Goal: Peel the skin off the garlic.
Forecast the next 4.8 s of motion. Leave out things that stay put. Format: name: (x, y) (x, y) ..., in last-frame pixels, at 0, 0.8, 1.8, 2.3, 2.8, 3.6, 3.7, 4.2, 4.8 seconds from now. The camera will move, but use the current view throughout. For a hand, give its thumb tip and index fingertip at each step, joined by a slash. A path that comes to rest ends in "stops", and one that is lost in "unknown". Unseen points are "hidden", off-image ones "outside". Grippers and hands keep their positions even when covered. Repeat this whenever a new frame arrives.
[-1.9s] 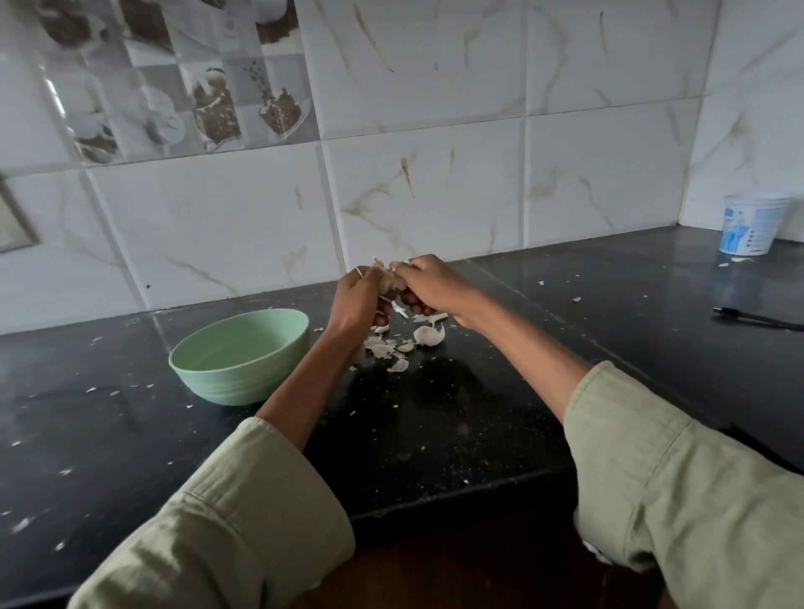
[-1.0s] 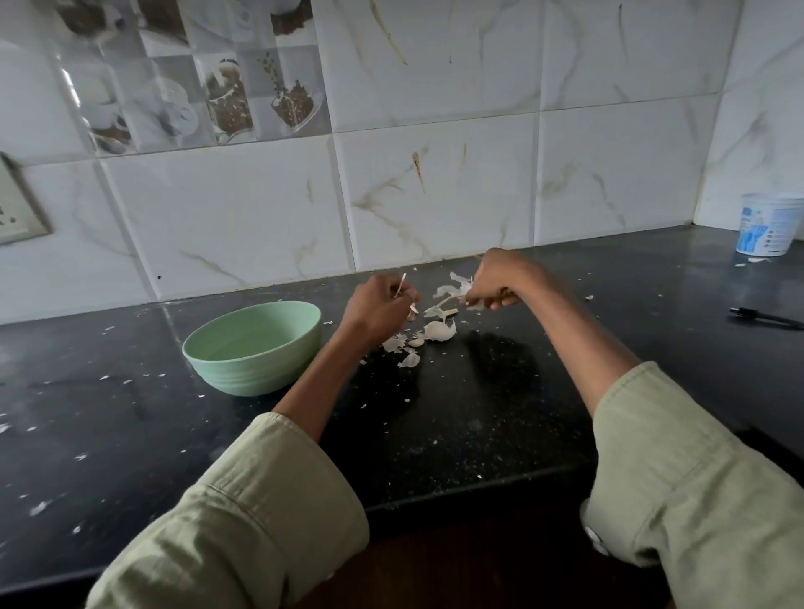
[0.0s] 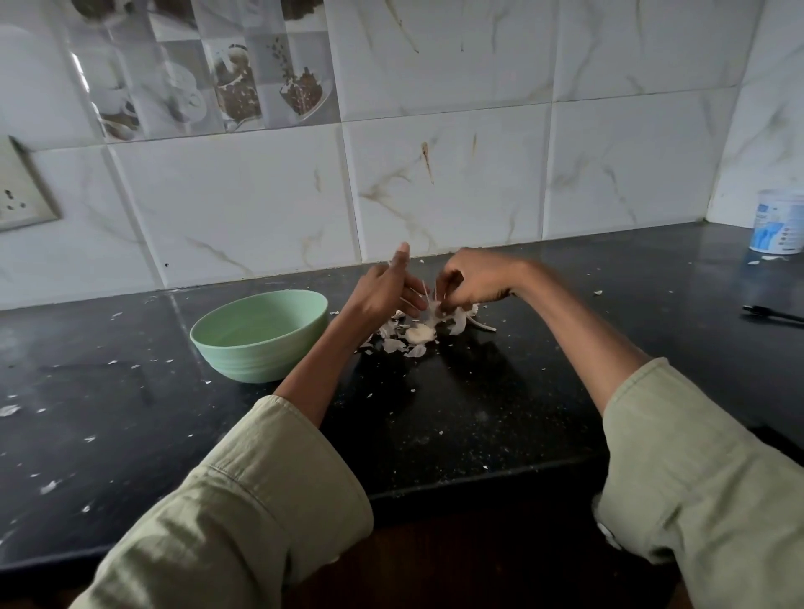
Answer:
garlic bulb: (425, 301) (428, 285) (417, 271) (416, 280) (414, 268) (420, 288) (407, 301) (412, 306) (431, 281)
thin wooden toothpick: (425, 290) (407, 269) (381, 265) (392, 268) (390, 263) (402, 269) (398, 268) (400, 270) (403, 273)
left hand: (407, 247)/(422, 299) (428, 274)/(417, 289) (403, 276)/(410, 274) (411, 284)/(417, 280) (415, 271)/(421, 271) (397, 294)/(421, 286) (399, 289)/(413, 294) (406, 295)/(408, 306) (426, 277)/(419, 301)
right hand: (436, 316)/(441, 309) (434, 278)/(437, 280) (417, 252)/(419, 280) (429, 286)/(443, 297) (412, 250)/(408, 276) (440, 297)/(436, 300) (435, 287)/(430, 282) (428, 334)/(420, 313) (428, 285)/(439, 282)

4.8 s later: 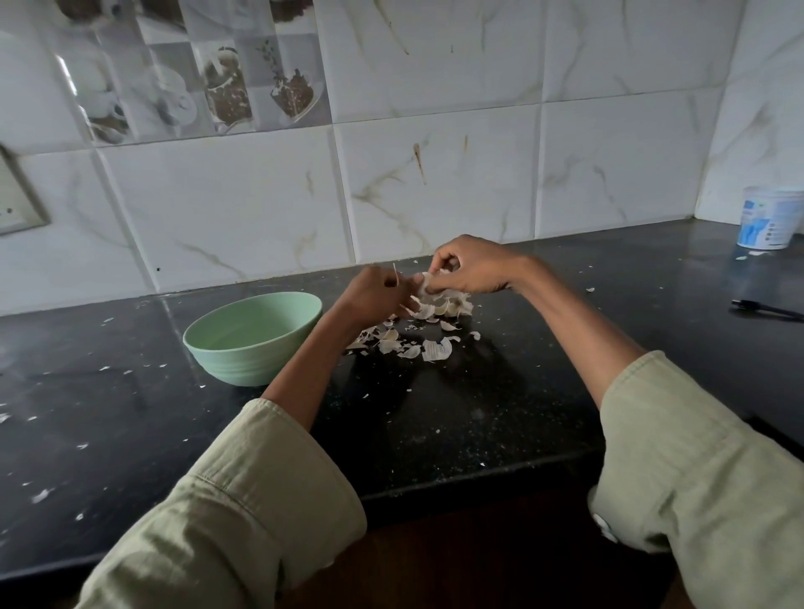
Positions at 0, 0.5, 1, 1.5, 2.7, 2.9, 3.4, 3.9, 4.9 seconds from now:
garlic bulb: (425, 281) (415, 276) (402, 277) (389, 291) (389, 277) (389, 278) (399, 282) (399, 277) (400, 274)
thin wooden toothpick: (397, 274) (386, 264) (371, 269) (359, 275) (365, 270) (365, 269) (364, 270) (371, 270) (371, 267)
left hand: (420, 277)/(413, 301) (412, 258)/(412, 274) (398, 262)/(403, 278) (391, 280)/(377, 295) (383, 284)/(387, 283) (388, 275)/(388, 280) (387, 275)/(392, 279) (397, 264)/(400, 277) (392, 257)/(396, 267)
right hand: (422, 285)/(433, 282) (411, 267)/(432, 285) (400, 275)/(418, 290) (401, 286)/(399, 293) (396, 279)/(402, 276) (394, 283)/(404, 278) (392, 266)/(410, 289) (400, 252)/(396, 286) (395, 246)/(393, 275)

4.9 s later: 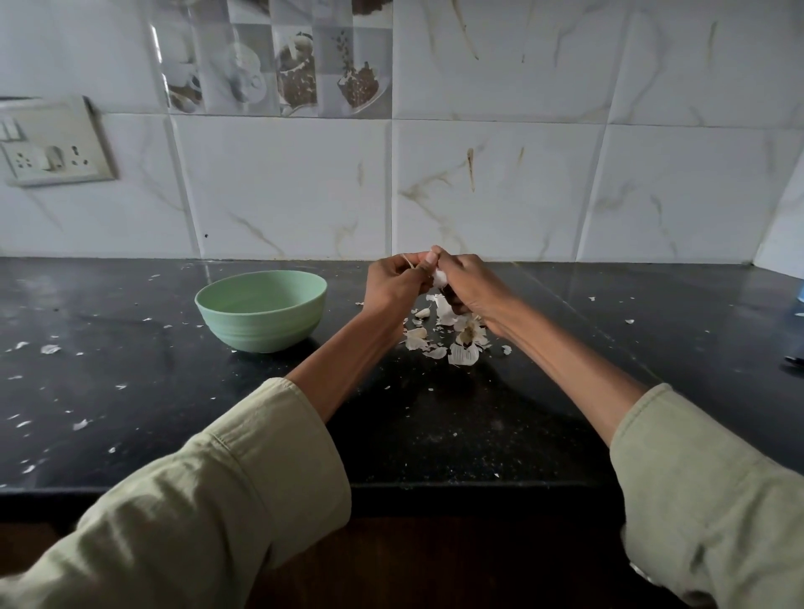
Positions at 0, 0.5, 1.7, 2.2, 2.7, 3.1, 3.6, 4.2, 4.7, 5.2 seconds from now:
garlic bulb: (437, 275) (440, 273) (445, 283) (446, 289) (440, 289) (436, 286) (435, 278) (433, 288) (434, 282) (436, 280)
thin wooden toothpick: (410, 264) (414, 265) (413, 259) (433, 270) (424, 267) (422, 269) (412, 262) (410, 272) (412, 267) (418, 279)
left hand: (432, 257)/(434, 267) (436, 257)/(435, 274) (438, 254)/(434, 281) (454, 284)/(436, 281) (441, 273)/(429, 293) (435, 284)/(429, 290) (425, 276)/(429, 280) (431, 283)/(435, 299) (430, 287)/(434, 281) (426, 284)/(434, 271)
right hand: (437, 246)/(429, 275) (438, 246)/(447, 284) (446, 319)/(450, 302) (438, 319)/(449, 302) (444, 295)/(446, 275) (437, 293)/(446, 280) (431, 286)/(442, 272) (438, 294)/(443, 280) (444, 284)/(442, 278) (437, 285)/(442, 280)

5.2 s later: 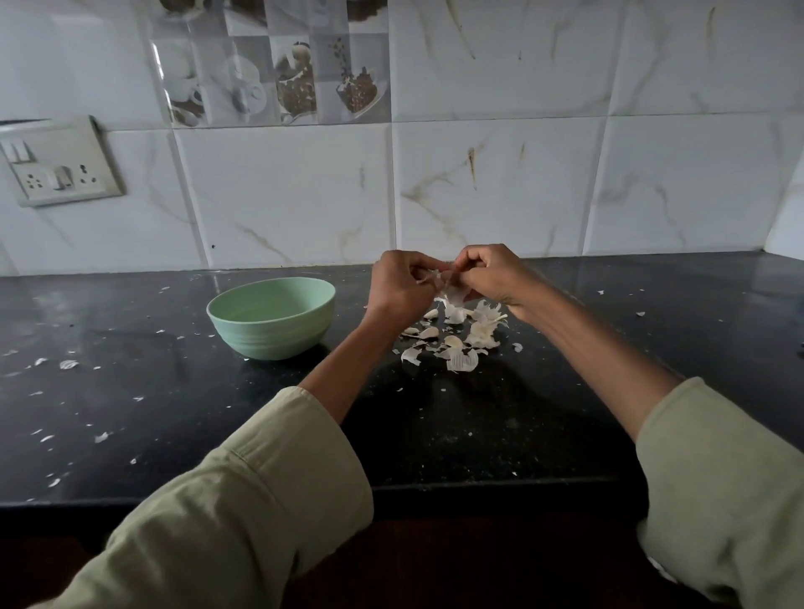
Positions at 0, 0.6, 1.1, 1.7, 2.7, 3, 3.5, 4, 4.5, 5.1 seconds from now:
garlic bulb: (443, 280) (452, 300) (446, 291) (440, 273) (443, 281) hidden hidden hidden hidden hidden
thin wooden toothpick: (425, 280) (432, 286) (433, 271) (424, 262) (422, 266) (424, 272) (420, 273) (412, 270) (432, 277) (442, 280)
small garlic clove: hidden hidden hidden (444, 335) (444, 335) (444, 335) (445, 334) (454, 282) (474, 272) (477, 288)
left hand: (434, 285)/(441, 272) (434, 300)/(450, 301) (448, 284)/(442, 290) (443, 269)/(437, 261) (440, 285)/(450, 277) (430, 289)/(433, 298) (421, 293)/(437, 309) (424, 279)/(433, 290) (458, 285)/(443, 297) (466, 323)/(457, 313)
right hand: (445, 285)/(449, 280) (465, 298)/(460, 298) (468, 298)/(462, 276) (444, 274)/(456, 263) (443, 277)/(460, 262) (465, 293)/(464, 284) (440, 336)/(436, 324) (456, 288)/(460, 281) (477, 280)/(480, 271) (476, 289)/(485, 298)

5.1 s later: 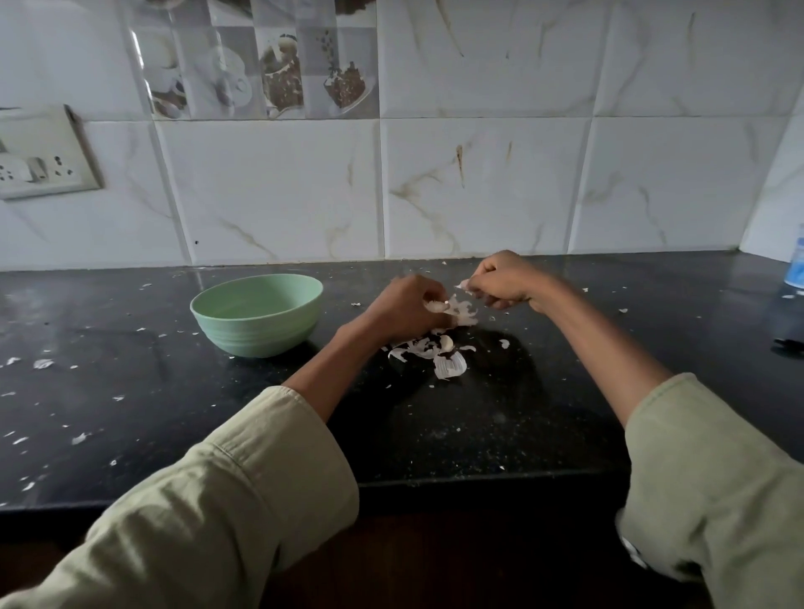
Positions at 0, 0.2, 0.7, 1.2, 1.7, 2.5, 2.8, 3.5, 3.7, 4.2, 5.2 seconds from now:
thin wooden toothpick: (431, 277) (434, 278) (443, 280) (429, 271) (433, 274) hidden hidden hidden hidden hidden (415, 263)
small garlic clove: (465, 285) (466, 254) (460, 268) (447, 266) (450, 265) (443, 253) (442, 258) (449, 251) (443, 251) (449, 251) (443, 263)
left hand: (455, 319)/(446, 310) (472, 306)/(459, 303) (441, 300)/(465, 293) (447, 283)/(437, 266) (446, 277)/(434, 288) (433, 299)/(435, 287) (452, 270)/(436, 258) (445, 284)/(433, 269) (433, 275)/(416, 263) (440, 279)/(433, 272) (445, 273)/(433, 264)
right hand: (464, 286)/(473, 295) (469, 251)/(474, 261) (464, 267)/(468, 280) (450, 267)/(447, 275) (457, 264)/(455, 272) (447, 252)/(443, 258) (450, 258)/(445, 266) (451, 252)/(451, 257) (445, 252)/(444, 254) (452, 249)/(452, 255) (448, 264)/(441, 264)

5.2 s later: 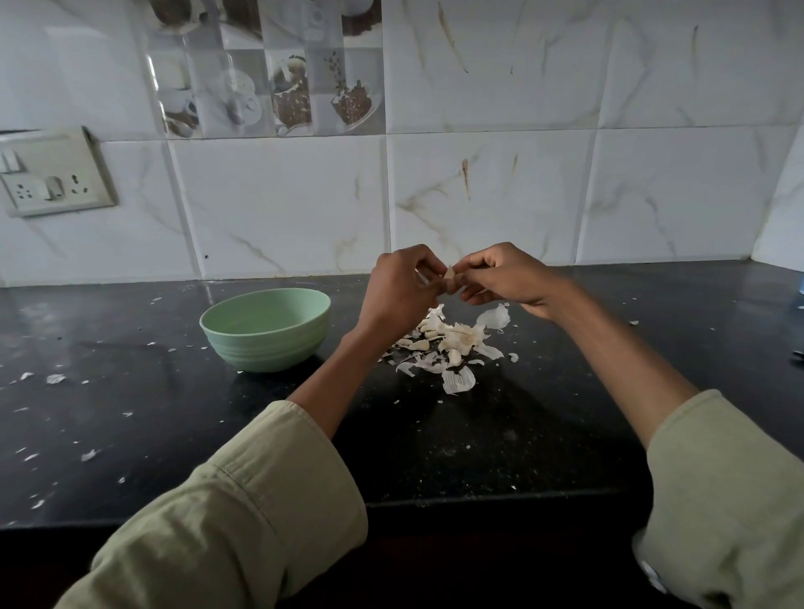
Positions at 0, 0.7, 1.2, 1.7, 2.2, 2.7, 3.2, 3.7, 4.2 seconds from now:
small garlic clove: (450, 276) (441, 281) (445, 286) (466, 318) (476, 320) (464, 286) (467, 322) (444, 269) (443, 266)
left hand: (452, 287)/(440, 277) (440, 293)/(429, 289) (440, 294)/(430, 275) (424, 301)/(438, 295) (433, 305)/(444, 304) (432, 303)/(446, 303) (431, 303)/(445, 302) (437, 282)/(435, 281) (439, 273)/(435, 281)
right hand: (455, 277)/(448, 277) (445, 280)/(447, 281) (448, 287)/(455, 280) (465, 323)/(472, 313) (473, 330)/(481, 319) (463, 289)/(469, 286) (472, 322)/(472, 317) (450, 269)/(450, 271) (440, 262)/(444, 272)

